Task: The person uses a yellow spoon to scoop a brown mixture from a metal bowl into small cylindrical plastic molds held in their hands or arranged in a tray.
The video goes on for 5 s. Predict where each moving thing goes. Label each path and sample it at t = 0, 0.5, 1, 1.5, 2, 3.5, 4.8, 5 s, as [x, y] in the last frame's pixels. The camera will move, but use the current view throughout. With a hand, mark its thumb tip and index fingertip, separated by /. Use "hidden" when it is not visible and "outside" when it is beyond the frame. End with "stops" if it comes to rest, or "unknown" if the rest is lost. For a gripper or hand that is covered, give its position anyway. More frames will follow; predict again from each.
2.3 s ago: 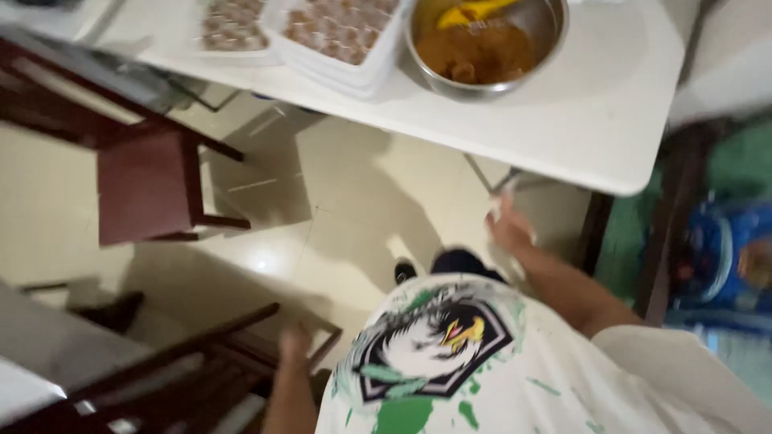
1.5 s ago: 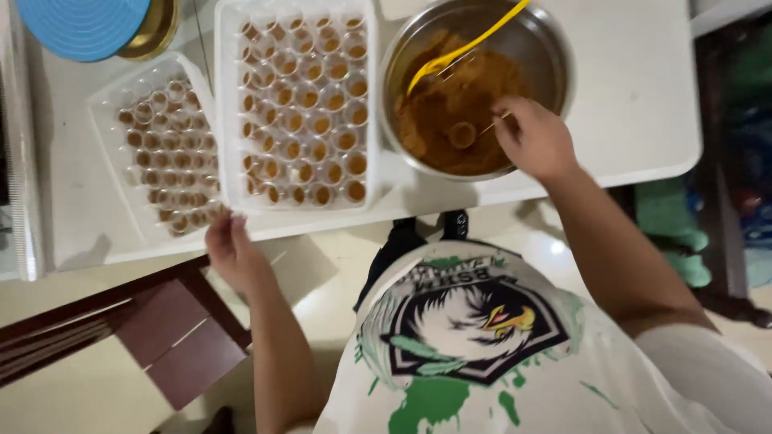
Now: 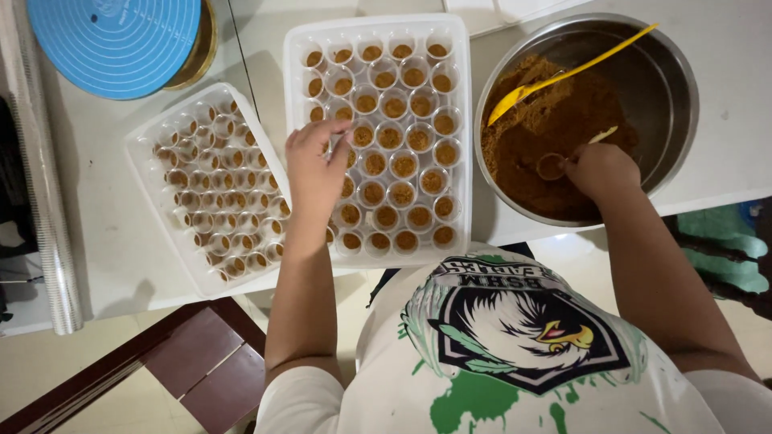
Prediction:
crumb-coated small plastic cup: [551, 166] [560, 150] [570, 146] [578, 143] [594, 127] [544, 124] stops
small clear plastic cup: [446, 153] [446, 153] [447, 147] [482, 146] [532, 143] [539, 148] stops
left hand: [347, 133]/[344, 127] [427, 147]/[423, 138] [452, 166]/[434, 130] [492, 169]/[474, 127] [544, 164]/[536, 122] [546, 167]/[540, 134] stops
right hand: [562, 165]/[576, 162] [574, 156]/[586, 153] [588, 152]/[598, 150] [595, 148]/[601, 154] [626, 134]/[635, 138] [572, 144]/[589, 151] [576, 144]/[596, 153] [574, 147]/[593, 155]

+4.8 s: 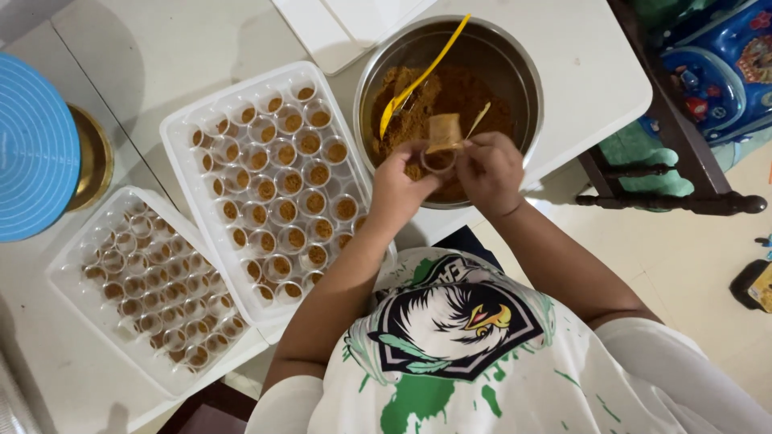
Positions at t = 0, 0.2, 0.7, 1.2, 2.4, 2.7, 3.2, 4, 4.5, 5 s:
crumb-coated small plastic cup: [444, 131] [445, 134] [443, 136] [450, 134] [485, 111] [479, 131] [450, 166] [454, 169] [453, 173] [483, 150]
small clear plastic cup: [438, 158] [439, 159] [441, 160] [443, 160] [423, 158] [430, 162] [429, 173] [431, 175] [428, 180] [346, 170]
left hand: [444, 171]/[429, 146] [446, 176]/[431, 148] [449, 181]/[434, 147] [445, 178]/[435, 149] [443, 177]/[428, 149] [441, 176]/[425, 148] [444, 185]/[439, 149] [452, 190]/[440, 151] [447, 193]/[439, 152] [362, 182]/[346, 150]
right hand: [459, 146]/[475, 149] [458, 149]/[472, 152] [460, 152]/[471, 154] [463, 150]/[478, 157] [507, 109]/[515, 115] [500, 127]/[508, 132] [464, 161]/[468, 162] [466, 165]/[463, 161] [466, 167]/[462, 160] [500, 150]/[499, 149]

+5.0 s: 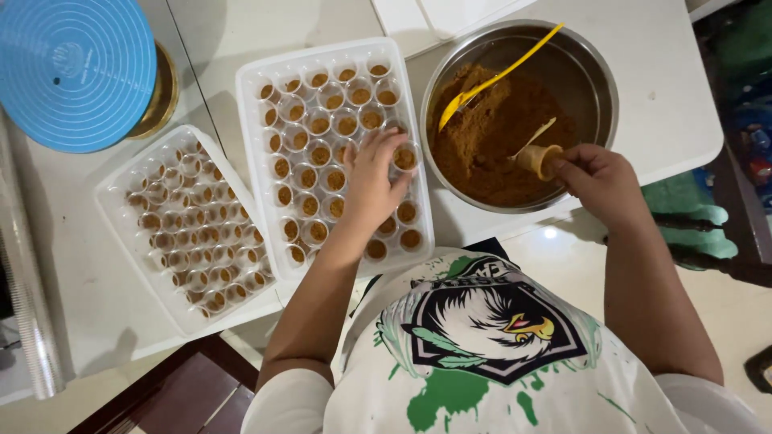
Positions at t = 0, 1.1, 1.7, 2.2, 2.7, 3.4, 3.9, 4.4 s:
crumb-coated small plastic cup: [540, 162] [554, 165] [533, 143] [506, 138] [506, 143] [515, 138] [522, 135] [510, 140]
small clear plastic cup: [396, 128] [399, 123] [488, 158] [504, 161] stops
left hand: [411, 172]/[404, 137] [406, 143]/[391, 114] [503, 177]/[500, 123] [509, 179]/[497, 126] [510, 185]/[499, 122] [504, 181]/[489, 123] stops
right hand: [559, 165]/[557, 164] [569, 172]/[568, 173] [548, 146]/[552, 145] [521, 155]/[531, 152] [525, 157]/[535, 157] [528, 154]/[539, 156] [535, 151]/[549, 154] [526, 151]/[537, 151]

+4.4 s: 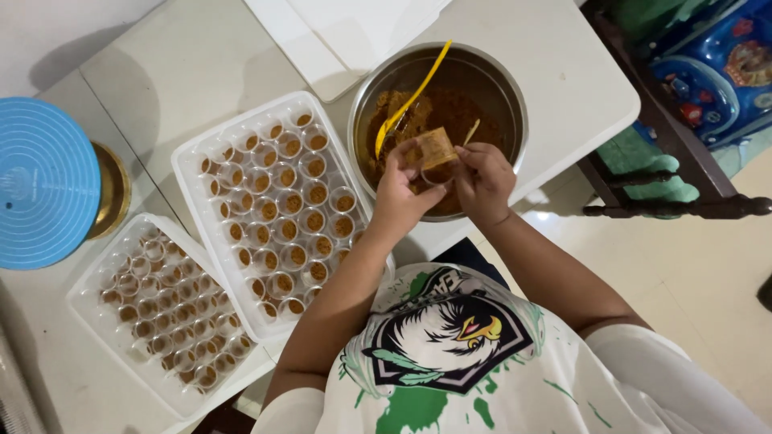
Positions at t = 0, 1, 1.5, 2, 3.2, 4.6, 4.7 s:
crumb-coated small plastic cup: [435, 149] [430, 149] [447, 129] [437, 169] [519, 128] [439, 167] [440, 170]
left hand: [443, 184]/[417, 139] [440, 178]/[409, 135] [435, 181]/[408, 136] [432, 187]/[418, 143] [442, 189]/[417, 147] [427, 184]/[433, 149] [429, 182]/[431, 156]
right hand: [454, 156]/[462, 154] [456, 150]/[464, 155] [465, 138]/[472, 140] [451, 166]/[455, 168] [540, 123]/[535, 115] [452, 165]/[450, 167] [452, 170]/[446, 171]

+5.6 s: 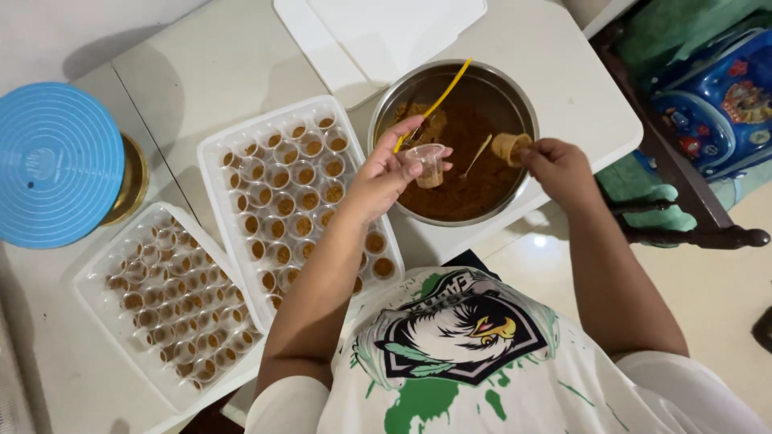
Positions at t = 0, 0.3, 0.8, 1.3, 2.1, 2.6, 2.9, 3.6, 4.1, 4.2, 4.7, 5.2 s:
crumb-coated small plastic cup: [510, 148] [504, 151] [496, 161] [500, 162] [501, 163] [501, 164] [509, 161] [475, 149] hidden hidden hidden [441, 154]
small clear plastic cup: [426, 165] [362, 142] [342, 167] [334, 181] stops
small clear plastic cup: [334, 166] [334, 166] [334, 166] [334, 166] [334, 166] [334, 166] [326, 158] [384, 164] [383, 218] [384, 218] [387, 220] [380, 216]
left hand: [419, 163]/[422, 117] [387, 152]/[372, 102] [361, 175]/[354, 145] [364, 187]/[347, 135] [334, 175]/[325, 146] [334, 175]/[326, 145] [329, 173]/[318, 137] [388, 182]/[373, 142] [397, 232]/[373, 206] [403, 230]/[377, 207] [410, 234]/[382, 208] [409, 228]/[379, 200]
right hand: [526, 152]/[522, 153] [514, 156]/[515, 154] [507, 165]/[510, 166] [511, 165]/[512, 167] [512, 165]/[514, 166] [514, 165]/[515, 167] [518, 166]/[520, 169] [483, 142]/[493, 136] [437, 161]/[439, 165] [427, 177]/[431, 183] [429, 190]/[432, 192] [452, 164]/[464, 163]

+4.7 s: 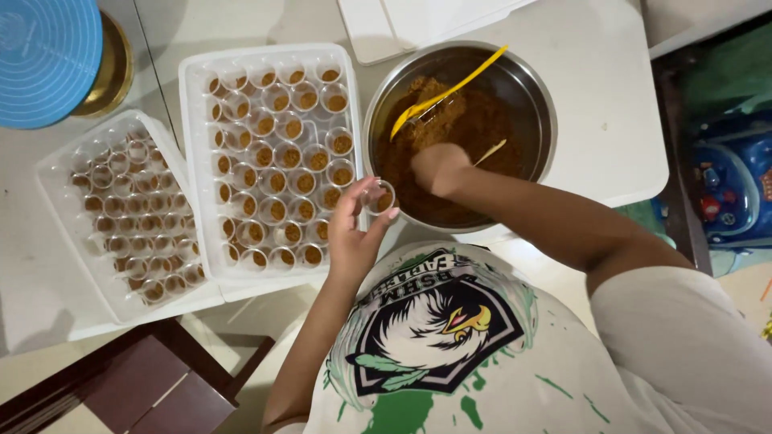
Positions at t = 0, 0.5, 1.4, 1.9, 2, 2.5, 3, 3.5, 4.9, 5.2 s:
crumb-coated small plastic cup: hidden [447, 136] [419, 132] [388, 146] [373, 147] [373, 168] [388, 173] [392, 167] [393, 161] [392, 155]
small clear plastic cup: [378, 197] [379, 188] [421, 174] [407, 186] [394, 187] [397, 205] [408, 210] [412, 204] [415, 195] [423, 179]
yellow plastic spoon: [446, 93] [446, 93] [446, 93] [430, 101] [434, 98] [450, 117] [464, 139] [489, 107] [489, 95] hidden
left hand: [395, 212]/[373, 178] [395, 205]/[372, 168] [430, 212]/[424, 167] [422, 216]/[415, 171] [411, 215]/[398, 169] [411, 228]/[397, 185] [420, 232]/[411, 190] [424, 229]/[413, 184] [427, 216]/[416, 176] [442, 196]/[418, 169]
right hand: [424, 169]/[427, 172] [456, 149]/[468, 152] [440, 129]/[443, 139] [453, 102]/[445, 88] [475, 94]/[459, 70] [504, 134]/[482, 113] [511, 147]/[481, 129] [508, 135]/[518, 129] [539, 129]/[537, 120] [534, 157]/[526, 134]

